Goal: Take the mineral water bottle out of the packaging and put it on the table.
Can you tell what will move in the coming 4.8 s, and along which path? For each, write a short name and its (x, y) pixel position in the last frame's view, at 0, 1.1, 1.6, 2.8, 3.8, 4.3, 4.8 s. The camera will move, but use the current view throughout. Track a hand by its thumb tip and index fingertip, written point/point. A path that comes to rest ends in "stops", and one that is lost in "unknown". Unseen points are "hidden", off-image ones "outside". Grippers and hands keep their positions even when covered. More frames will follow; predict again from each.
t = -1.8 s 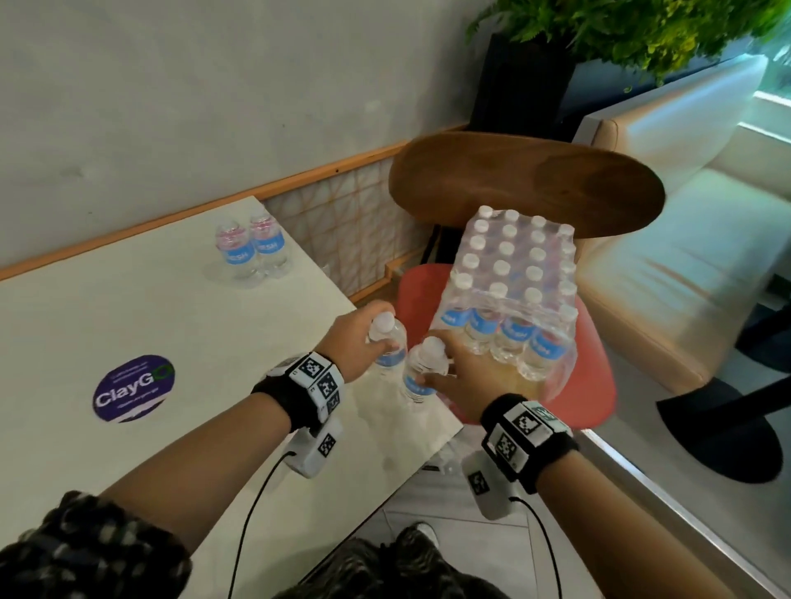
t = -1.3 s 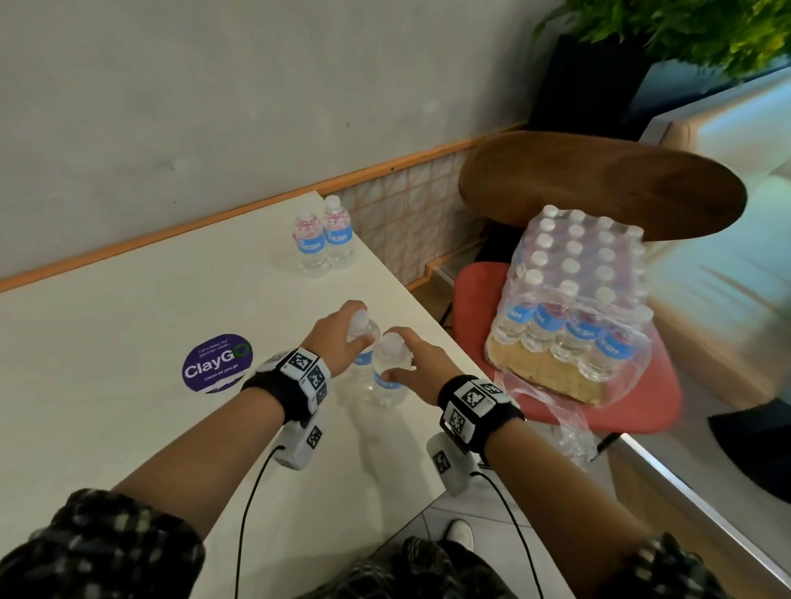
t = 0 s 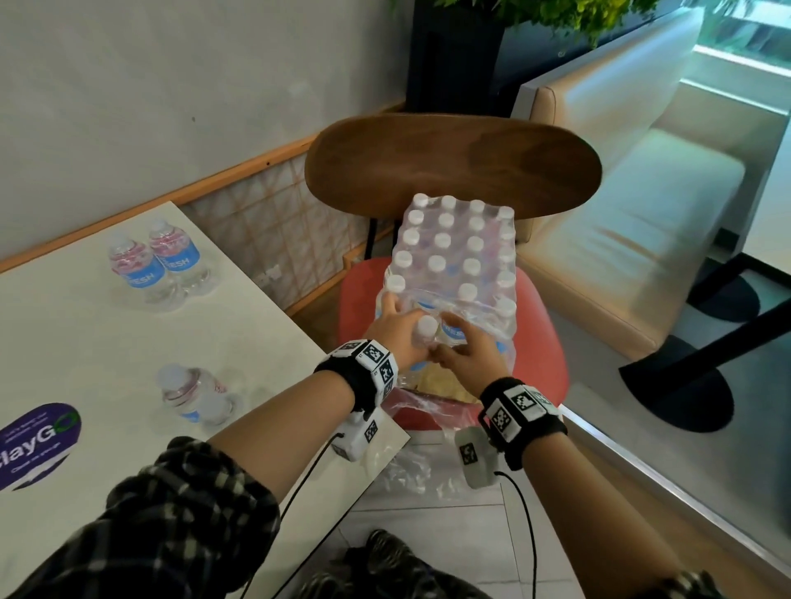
small water bottle with blue label: (423, 342) (266, 454) (193, 488) stops
small water bottle with blue label: (454, 331) (294, 421) (288, 423) hidden hidden hidden (224, 431)
small water bottle with blue label: (393, 296) (393, 296) (393, 296) (395, 322) (389, 378) (318, 412) (314, 453)
small water bottle with blue label: hidden hidden hidden hidden hidden (388, 349) (323, 407)
left hand: (438, 353)/(429, 328) (271, 466)/(282, 424) (204, 378)/(187, 347) (393, 356)/(397, 313) (402, 371)/(396, 351) (320, 392)/(317, 382) (321, 427)/(310, 380)
right hand: (436, 345)/(438, 323) (292, 401)/(302, 381) (262, 486)/(304, 402) (446, 375)/(494, 341) (402, 322)/(417, 315) (378, 344)/(392, 325) (318, 394)/(313, 380)

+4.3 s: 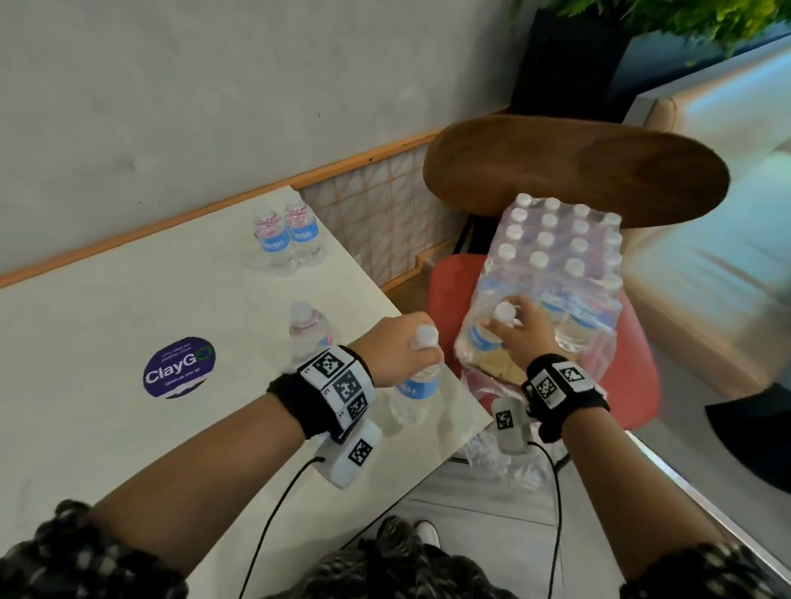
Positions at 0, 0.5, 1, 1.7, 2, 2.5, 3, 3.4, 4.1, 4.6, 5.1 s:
small water bottle with blue label: (418, 377) (406, 414) (394, 450) (106, 565) (3, 517) outside outside outside outside stops
small water bottle with blue label: (489, 329) (415, 374) (408, 394) outside outside outside outside outside outside outside outside
left hand: (440, 350)/(434, 342) (432, 383)/(422, 342) (445, 382)/(436, 356) (210, 459)/(213, 430) (75, 407)/(72, 393) outside outside outside outside (309, 351)/(293, 327) (322, 318)/(302, 302)
right hand: (481, 322)/(495, 307) (431, 354)/(426, 343) (460, 356)/(451, 349) (283, 422)/(300, 373) (299, 412)/(306, 387) (295, 412)/(295, 392) (303, 395)/(330, 338) (344, 374)/(352, 341) (343, 377)/(353, 345) (329, 380)/(339, 347) (330, 382)/(340, 349)

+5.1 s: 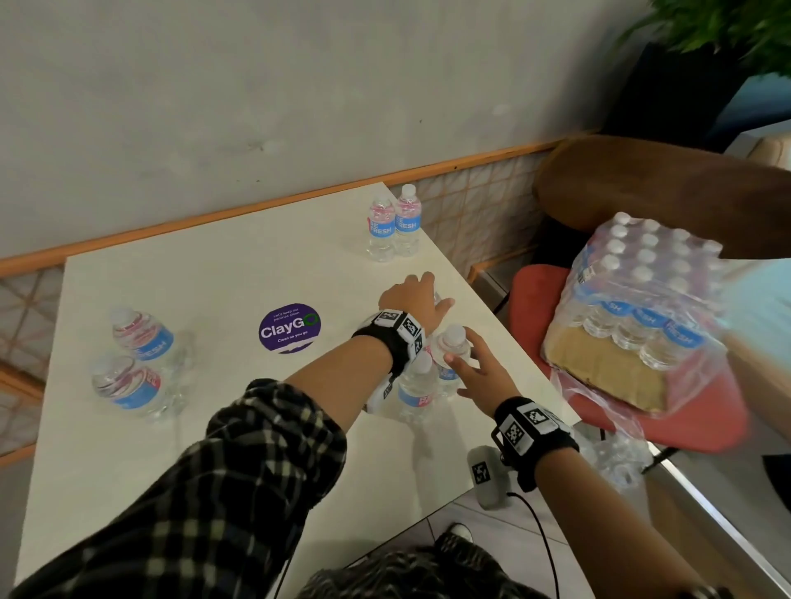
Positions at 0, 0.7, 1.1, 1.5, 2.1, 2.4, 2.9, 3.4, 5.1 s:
small water bottle with blue label: (435, 305) (248, 329) (213, 306) (211, 295) (224, 318) (224, 321) (216, 303) (212, 300) (207, 294)
small water bottle with blue label: hidden (227, 363) (203, 347) (195, 342) (197, 351) (199, 357) (199, 343) (199, 342) (168, 318)
small water bottle with blue label: (417, 387) (417, 387) (417, 387) (417, 387) (417, 387) (417, 387) (402, 386) (372, 390) (193, 380)
small water bottle with blue label: (450, 357) (450, 357) (450, 357) (450, 357) (450, 357) (450, 357) (422, 344) (392, 347) (222, 345)
left hand: (447, 296)/(425, 281) (236, 294)/(222, 297) (207, 283)/(191, 283) (201, 279)/(189, 266) (211, 290)/(206, 277) (217, 293)/(191, 292) (210, 284)/(188, 281) (208, 284)/(177, 268) (218, 323)/(198, 307)
right hand: (449, 355)/(457, 328) (441, 352)/(450, 323) (442, 350)/(449, 322) (441, 351)/(448, 323) (441, 352)/(448, 324) (434, 351)/(453, 333) (420, 361)/(436, 351) (391, 363)/(407, 351) (454, 396)/(482, 365)

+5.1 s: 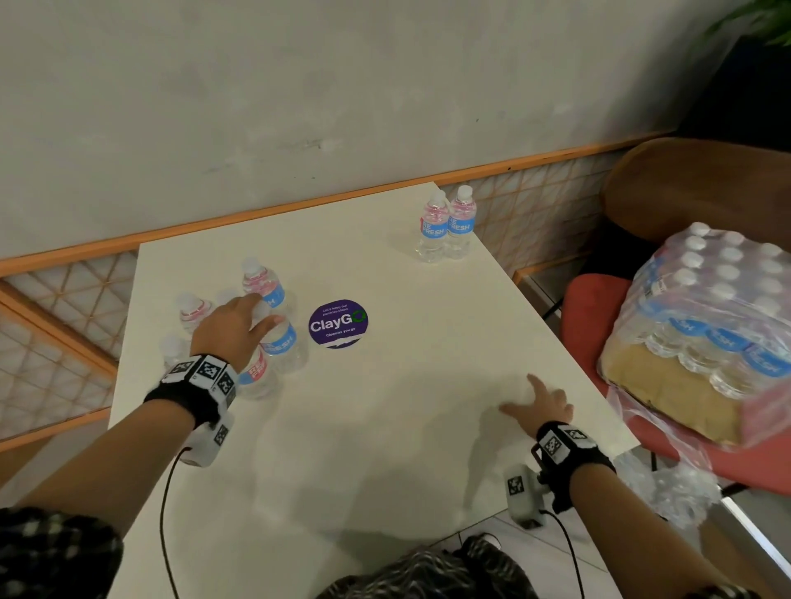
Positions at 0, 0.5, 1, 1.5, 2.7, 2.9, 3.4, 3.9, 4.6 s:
small water bottle with blue label: (279, 337) (265, 313) stops
small water bottle with blue label: hidden hidden hidden (682, 330) (672, 323) (662, 321) (632, 316) (605, 365) (632, 357)
small water bottle with blue label: hidden hidden hidden hidden hidden hidden (664, 334) (615, 357) (578, 362)
left hand: (276, 316)/(257, 299) (262, 306)/(243, 299) (259, 305)/(243, 289) (271, 306)/(244, 277) (612, 358)/(604, 326) (593, 355)/(587, 324) (568, 321)/(546, 311) (614, 363)/(612, 315) (612, 345)/(583, 331)
right hand: (500, 406)/(531, 376) (684, 330)/(703, 338) (697, 317)/(711, 310) (673, 330)/(682, 323) (689, 333)/(688, 329) (694, 311)/(694, 320) (669, 317)/(678, 326) (611, 350)/(624, 332) (731, 329)/(734, 333)

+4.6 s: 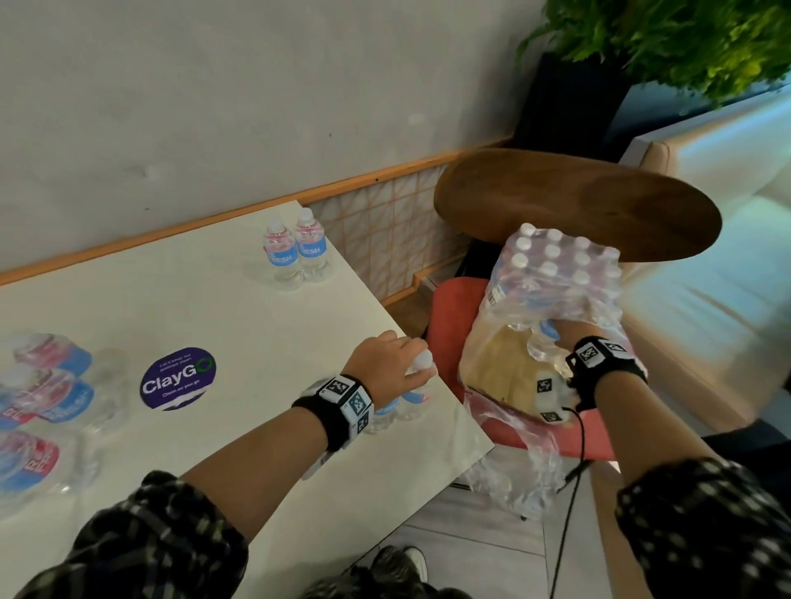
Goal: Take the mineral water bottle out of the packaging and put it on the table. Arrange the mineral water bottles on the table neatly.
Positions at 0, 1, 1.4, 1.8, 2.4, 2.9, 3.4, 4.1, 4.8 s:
small water bottle with blue label: (384, 409) (34, 487) outside outside outside stops
small water bottle with blue label: (415, 385) (148, 405) (110, 422) (108, 425) (92, 425) stops
small water bottle with blue label: (546, 338) (470, 367) (412, 380) (278, 442) (235, 448) (185, 424) (163, 419) hidden hidden
left hand: (434, 367)/(420, 351) (129, 386)/(106, 384) (72, 406)/(53, 394) (62, 418)/(52, 391) (70, 430)/(40, 380) (121, 425)/(134, 375) (98, 446)/(102, 437) (95, 403)/(97, 377) (480, 364)/(498, 328)
right hand: (552, 325)/(560, 327) (496, 335)/(515, 332) (445, 342)/(462, 336) (299, 419)/(306, 398) (231, 427)/(251, 401) (191, 423)/(217, 397) (168, 419)/(192, 394) (287, 389)/(285, 372) (552, 367)/(574, 359)

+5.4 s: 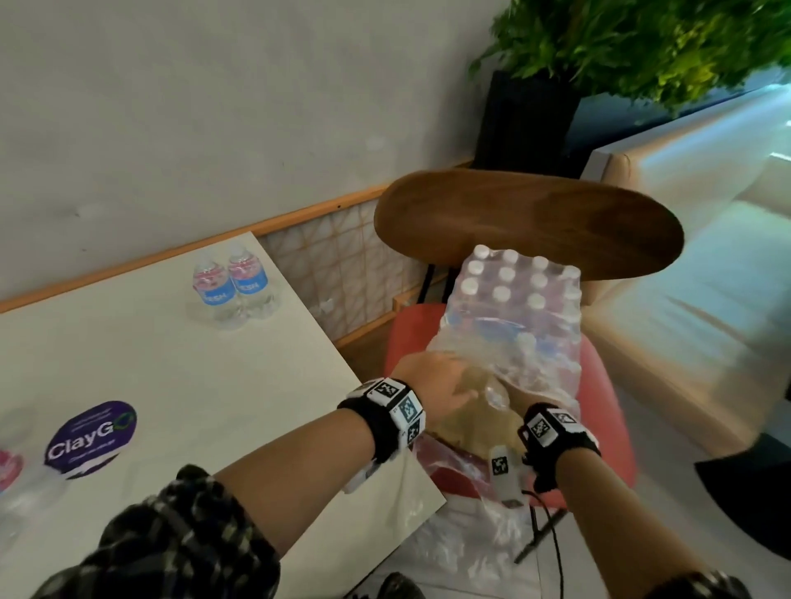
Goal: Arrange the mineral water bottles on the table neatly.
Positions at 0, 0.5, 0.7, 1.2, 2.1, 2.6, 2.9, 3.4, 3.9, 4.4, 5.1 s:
small water bottle with blue label: (497, 390) (462, 385) (467, 373) (407, 399) outside outside outside outside outside hidden hidden
small water bottle with blue label: hidden hidden hidden (494, 375) (10, 536) (15, 518) outside outside outside hidden hidden
left hand: (478, 385)/(463, 372) (473, 368)/(472, 354) (473, 365)/(478, 349) (435, 394)/(419, 381) outside outside outside outside (283, 450)/(297, 420) (447, 381)/(451, 345) (470, 369)/(464, 330)
right hand: (488, 392)/(508, 375) (515, 350)/(530, 348) (520, 376)/(531, 341) (493, 369)/(509, 361) (38, 504)/(47, 483) (44, 491)/(18, 526) outside outside (322, 436)/(326, 439) (507, 364)/(520, 365) (498, 361)/(504, 370)

